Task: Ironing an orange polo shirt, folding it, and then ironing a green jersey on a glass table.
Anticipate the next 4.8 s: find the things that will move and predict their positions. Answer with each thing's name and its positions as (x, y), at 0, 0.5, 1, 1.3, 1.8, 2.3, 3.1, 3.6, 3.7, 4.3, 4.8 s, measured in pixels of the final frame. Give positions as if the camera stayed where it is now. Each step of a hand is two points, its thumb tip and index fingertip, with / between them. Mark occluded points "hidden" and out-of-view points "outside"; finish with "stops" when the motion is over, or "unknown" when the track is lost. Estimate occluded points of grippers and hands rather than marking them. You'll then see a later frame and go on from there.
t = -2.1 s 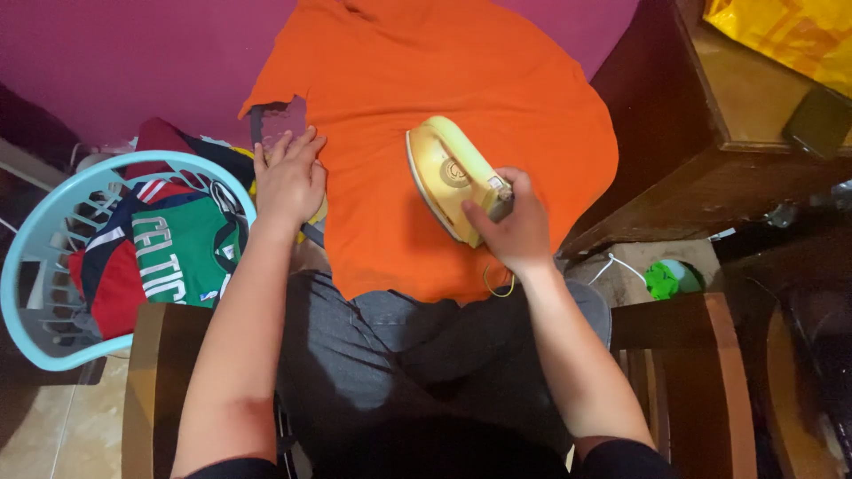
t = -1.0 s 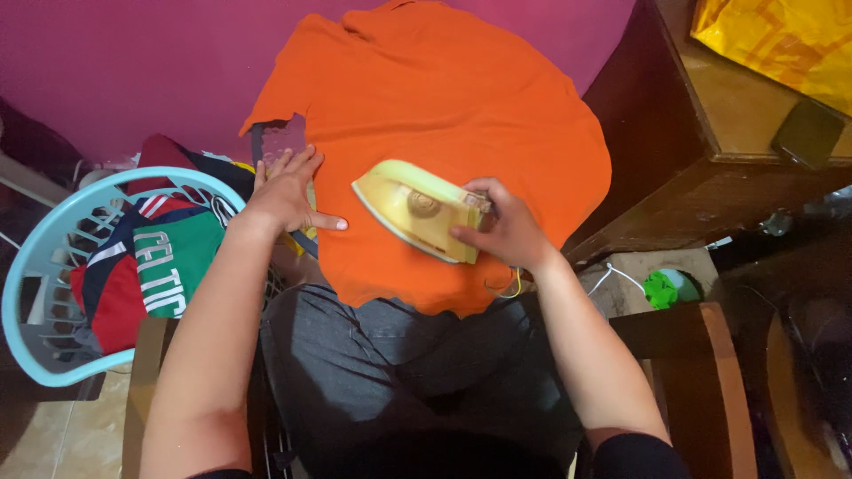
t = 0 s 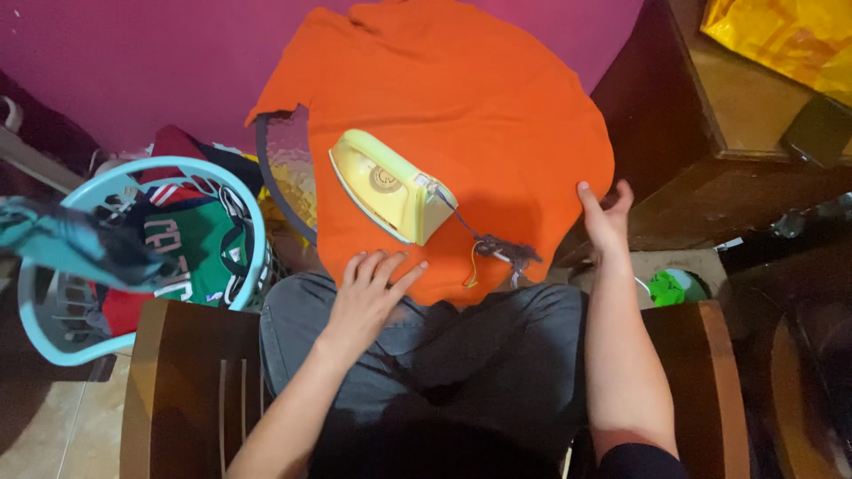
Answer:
yellow clothes iron: (386, 188) (386, 188) (386, 188) (386, 188) (450, 168) (390, 172) (427, 157) (411, 155) (400, 170) (395, 159) (417, 131)
orange polo shirt: (446, 142) (453, 151) (454, 171) (452, 169) (452, 171) (446, 168) (445, 158) stops
left hand: (405, 317)/(423, 266) (381, 310)/(402, 289) (433, 352)/(451, 347) (436, 348)/(451, 346) (445, 374)/(456, 355) (457, 380)/(458, 366) (348, 170)/(342, 146) (339, 180)/(325, 154) (335, 180)/(319, 153) (336, 175)/(317, 151) (334, 172)/(317, 150)
right hand: (571, 183)/(614, 181) (592, 207)/(601, 214) (641, 229)/(665, 225) (524, 239)/(526, 208) (461, 185)/(474, 184) (413, 185)/(415, 167) (435, 175)/(460, 156) (439, 175)/(448, 149) (429, 184)/(435, 162) (419, 179)/(423, 147) (429, 150)/(443, 131)

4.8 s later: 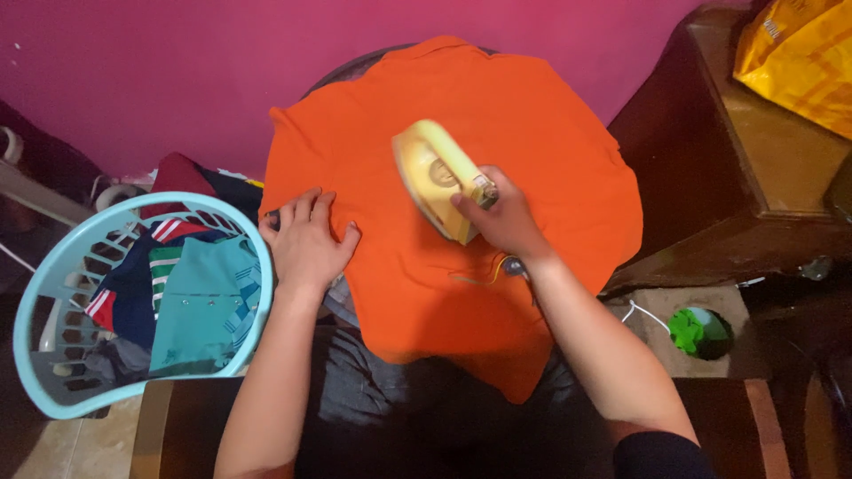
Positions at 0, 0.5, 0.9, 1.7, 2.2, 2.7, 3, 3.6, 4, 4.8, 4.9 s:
yellow clothes iron: (441, 181) (470, 170) (390, 217) (431, 260) (431, 260) (431, 260) (423, 259) (464, 144) (443, 142) (433, 148) (417, 152)
orange polo shirt: (466, 200) (466, 200) (466, 200) (466, 198) (484, 223) (475, 224) stops
left hand: (350, 223)/(331, 197) (348, 223)/(331, 198) (341, 225)/(326, 196) (425, 355)/(423, 340) (457, 412)/(451, 403) (381, 280)/(379, 274) (374, 154)/(375, 129) (356, 177)/(339, 151) (355, 175)/(331, 150) (332, 178)/(303, 142) (331, 176)/(295, 131)
right hand: (453, 199)/(467, 177) (469, 189)/(492, 174) (410, 241)/(418, 192) (633, 236)/(631, 251) (715, 296)/(721, 311) (611, 266)/(611, 249) (430, 285)/(445, 220) (473, 144)/(490, 118) (454, 135)/(464, 113) (444, 141)/(449, 113) (434, 141)/(439, 115)

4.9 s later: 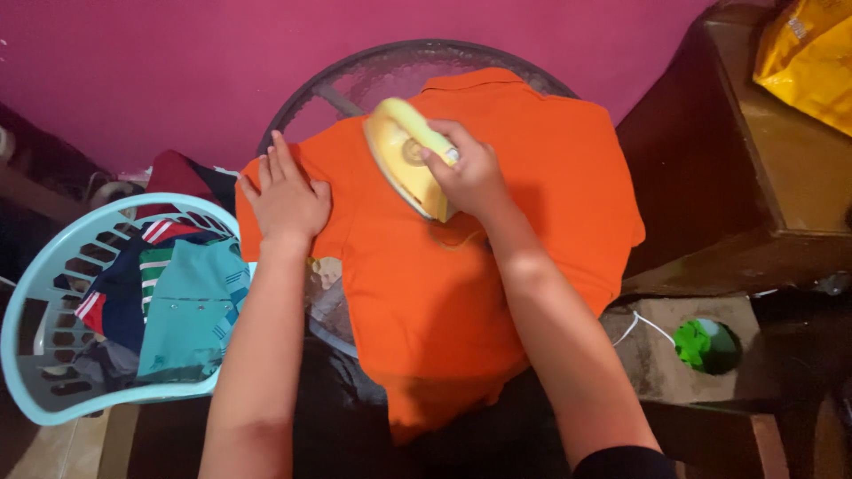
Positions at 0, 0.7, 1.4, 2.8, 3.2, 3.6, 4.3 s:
yellow clothes iron: (407, 158) (415, 229) (407, 245) (482, 242) (441, 178) (390, 190) (391, 173)
orange polo shirt: (469, 233) (469, 233) (457, 235) (490, 231) stops
left hand: (315, 185)/(277, 137) (315, 181)/(304, 151) (328, 179)/(316, 155) (312, 229)/(297, 185) (325, 242)/(308, 195) (319, 242)/(301, 194) (318, 233)/(293, 187)
right hand: (422, 150)/(427, 122) (428, 229)/(433, 193) (618, 213)/(604, 218) (486, 264)/(501, 217) (440, 190)/(460, 171) (392, 192)/(401, 164) (395, 183)/(413, 157)

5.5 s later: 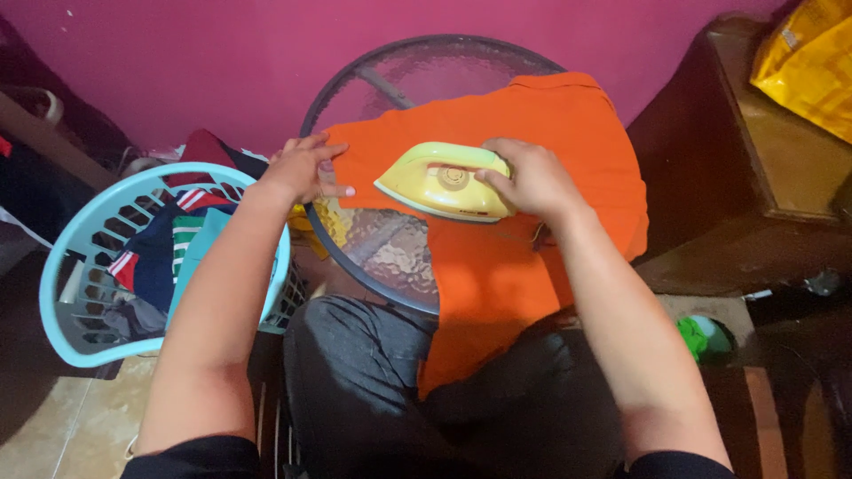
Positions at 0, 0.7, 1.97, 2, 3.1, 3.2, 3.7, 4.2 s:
yellow clothes iron: (447, 182) (419, 170) (682, 111) (709, 106) (846, 118) (849, 117) outside outside
orange polo shirt: (519, 206) (519, 206) (519, 206) (519, 206) (519, 206) (519, 206) (519, 206) (490, 233)
left hand: (354, 196)/(345, 149) (351, 198)/(334, 149) (365, 214)/(359, 194) (366, 214)/(359, 194) (363, 204)/(360, 188) (363, 205)/(361, 189) (364, 203)/(355, 203) (281, 187)/(281, 196)
right hand: (481, 173)/(479, 148) (450, 163)/(457, 151) (697, 130)/(723, 126) (718, 127)/(747, 122) (839, 138)/outside (832, 137)/outside (675, 206)/(690, 185) (594, 300)/(605, 281)

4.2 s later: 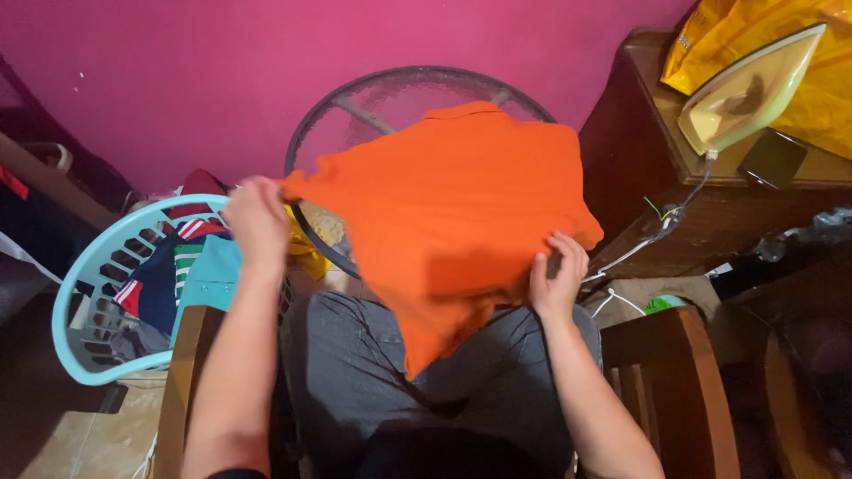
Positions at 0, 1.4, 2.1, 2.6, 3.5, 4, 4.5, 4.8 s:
orange polo shirt: (453, 213) (433, 217) (435, 219) (431, 228) (406, 269) (405, 264) (451, 160) (434, 160)
left hand: (270, 183)/(270, 193) (404, 156)/(375, 128) (364, 169)/(344, 144) (361, 177)/(345, 160) (423, 238)/(435, 200) (397, 206)/(385, 189) unknown
right hand: (540, 253)/(548, 237) (554, 248)/(576, 233) (554, 249)/(582, 227) (551, 257)/(584, 232) (426, 382)/(419, 339) (539, 305)/(532, 285) (611, 2)/outside (498, 158)/(501, 135)

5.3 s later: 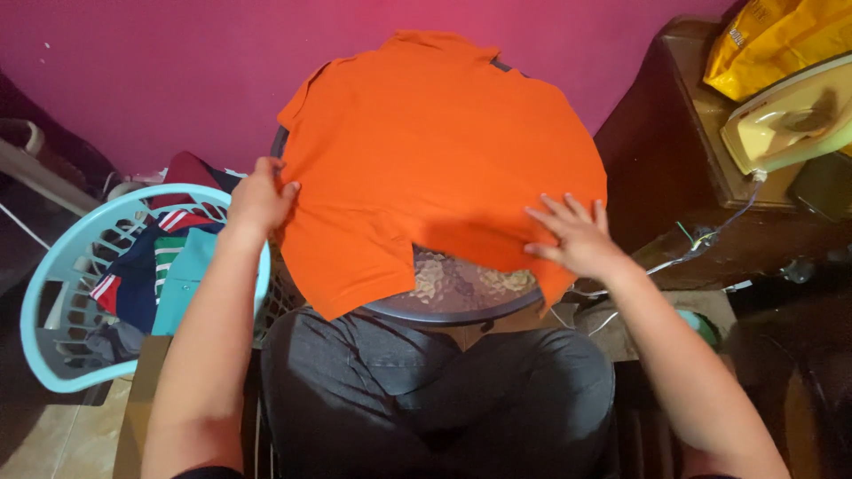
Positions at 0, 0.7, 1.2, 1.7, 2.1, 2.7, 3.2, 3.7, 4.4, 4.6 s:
orange polo shirt: (437, 162) (429, 171) (420, 187) (417, 197) (423, 205) (416, 209) (444, 162) (435, 160) stops
left hand: (297, 188)/(278, 169) (260, 271)/(246, 254) (212, 294)/(196, 289) (142, 292)/(132, 298) (185, 289)/(181, 279) (181, 306)/(183, 299) (271, 33)/(279, 31) (283, 159)/(257, 159) (262, 168)/(254, 173) (259, 167)/(254, 175)
right hand: (523, 249)/(525, 211) (515, 329)/(531, 253) (565, 305)/(569, 259) (580, 346)/(572, 330) (594, 357)/(579, 340) (604, 347)/(587, 329) (649, 259)/(640, 232) (613, 252)/(628, 236) (654, 245)/(661, 240) (627, 261)/(651, 260)

